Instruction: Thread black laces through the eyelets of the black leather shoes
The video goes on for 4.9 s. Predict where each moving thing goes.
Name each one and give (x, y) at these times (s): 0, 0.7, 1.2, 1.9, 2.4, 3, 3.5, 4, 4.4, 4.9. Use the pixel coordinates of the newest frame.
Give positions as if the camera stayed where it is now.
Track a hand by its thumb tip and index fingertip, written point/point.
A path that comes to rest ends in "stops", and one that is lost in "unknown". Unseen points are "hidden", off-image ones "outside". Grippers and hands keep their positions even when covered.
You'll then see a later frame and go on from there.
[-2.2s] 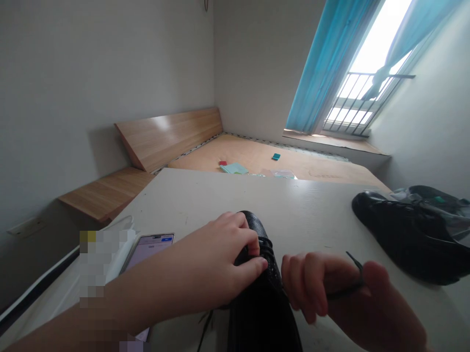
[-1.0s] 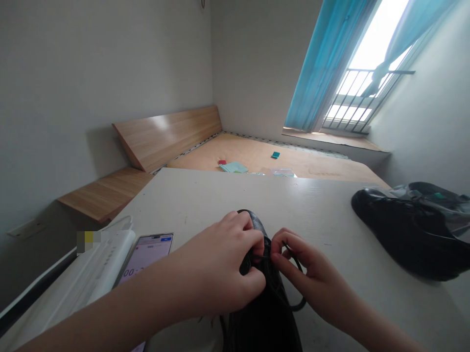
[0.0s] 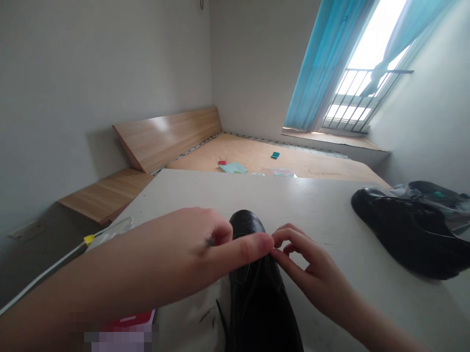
black leather shoe: (257, 286) (259, 291) (260, 286) (260, 286) (260, 286) (263, 293) (262, 288) (262, 284) stops
black shoelace: (256, 226) (253, 240) (264, 232) (258, 232) (283, 231) (274, 259) (265, 220) (257, 230) (288, 177) (287, 184)
right hand: (272, 250)/(269, 252) (273, 225)/(261, 225) (265, 205)/(273, 210) (292, 204)/(332, 224) (292, 229)/(271, 253) (260, 239)/(256, 237) (270, 200)/(267, 219) (282, 231)/(300, 241) (328, 161)/(333, 174) (330, 169)/(346, 180)

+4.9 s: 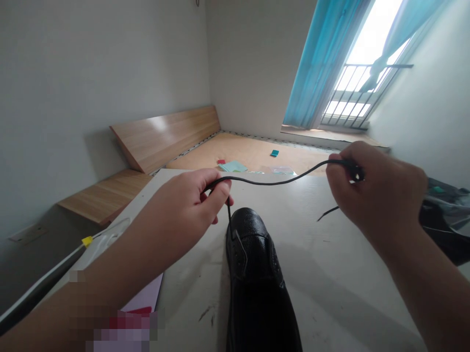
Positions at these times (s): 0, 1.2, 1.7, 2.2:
black leather shoe: (258, 281) (258, 281) (266, 282) (265, 292)
black shoelace: (283, 182) (314, 205) (294, 231) (289, 217)
left hand: (232, 183)/(229, 202) (270, 241)/(298, 229) (250, 296)/(260, 261) (249, 263)/(255, 269)
right hand: (326, 166)/(342, 177) (301, 176)/(309, 193) (307, 236)/(305, 235) (281, 278)/(277, 296)

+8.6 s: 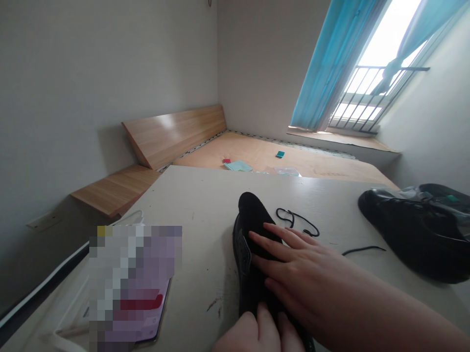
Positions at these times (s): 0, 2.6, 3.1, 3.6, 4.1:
black leather shoe: (253, 284) (270, 268) (275, 274) (280, 288) (283, 298)
black shoelace: (297, 222) (319, 208) (320, 196) (280, 230) (287, 241)
black insole: (258, 225) (265, 225) (263, 206) (265, 211) (266, 214)
right hand: (261, 278)/(248, 268) (309, 180)/(300, 190) (351, 173)/(297, 165) unknown

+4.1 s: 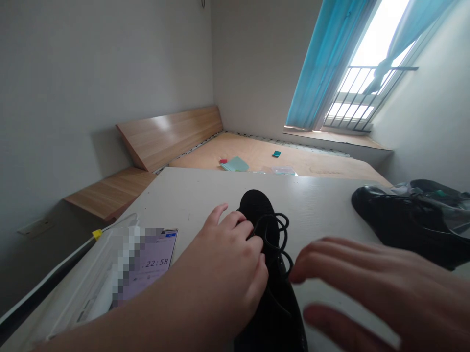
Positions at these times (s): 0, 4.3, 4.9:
black leather shoe: (275, 293) (185, 172) (185, 172)
black leather shoe: (410, 225) (410, 225) (341, 236)
black insole: (258, 213) (170, 151) (170, 151)
right hand: (308, 267)/(287, 259) (287, 209)/(290, 188) unknown

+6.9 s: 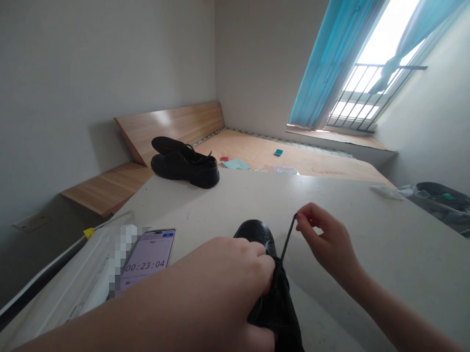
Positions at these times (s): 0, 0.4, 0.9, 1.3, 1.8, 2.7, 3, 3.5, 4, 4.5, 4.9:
black leather shoe: (278, 298) (281, 300) (257, 298) (268, 303) (278, 306) (275, 311) (275, 311) (260, 299) (268, 306) (264, 307) (278, 328)
black shoelace: (289, 238) (287, 242) (269, 288) (278, 288) (285, 287) (297, 275) (306, 228) (230, 266) (258, 287) (284, 272) (291, 208)
left hand: (272, 341)/(260, 315) (285, 350)/(270, 319) (271, 223)/(231, 247) (255, 281)/(254, 290) (282, 284)/(265, 300) (266, 272)/(259, 289) (272, 276)/(257, 287) (210, 242)/(195, 262) (260, 263)/(255, 275) (282, 235)/(256, 273) (284, 243)/(301, 193)
right hand: (296, 218)/(300, 227) (294, 217)/(292, 226) (289, 303)/(268, 278) (287, 329)/(303, 324) (447, 309)/(375, 341) (310, 247)/(308, 276) (353, 206)/(367, 243) (275, 260)/(271, 265) (278, 265)/(277, 280) (291, 255)/(291, 268) (289, 246)/(284, 253)

